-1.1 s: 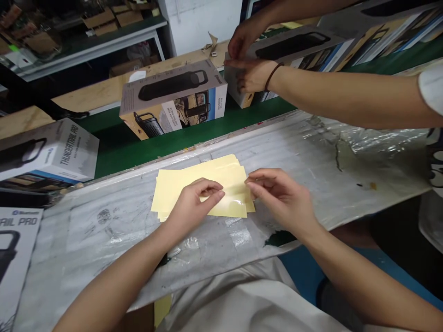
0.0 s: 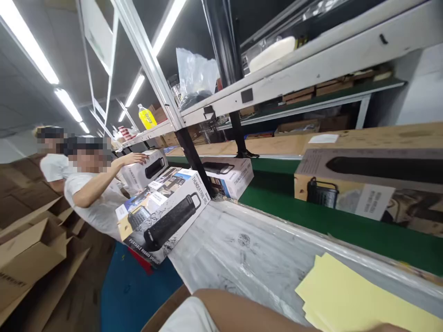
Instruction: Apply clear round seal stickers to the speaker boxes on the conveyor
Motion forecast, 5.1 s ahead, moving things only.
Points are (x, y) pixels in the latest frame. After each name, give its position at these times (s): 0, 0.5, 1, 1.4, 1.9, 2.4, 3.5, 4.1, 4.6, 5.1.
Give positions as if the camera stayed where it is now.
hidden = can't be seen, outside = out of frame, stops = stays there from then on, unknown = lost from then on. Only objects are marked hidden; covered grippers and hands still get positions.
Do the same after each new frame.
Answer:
clear round seal sticker: hidden hidden hidden hidden hidden hidden (390, 255) (408, 188) (403, 182) outside
clear round seal sticker: hidden hidden hidden hidden hidden hidden (403, 320) (382, 222) (371, 214) (421, 217)

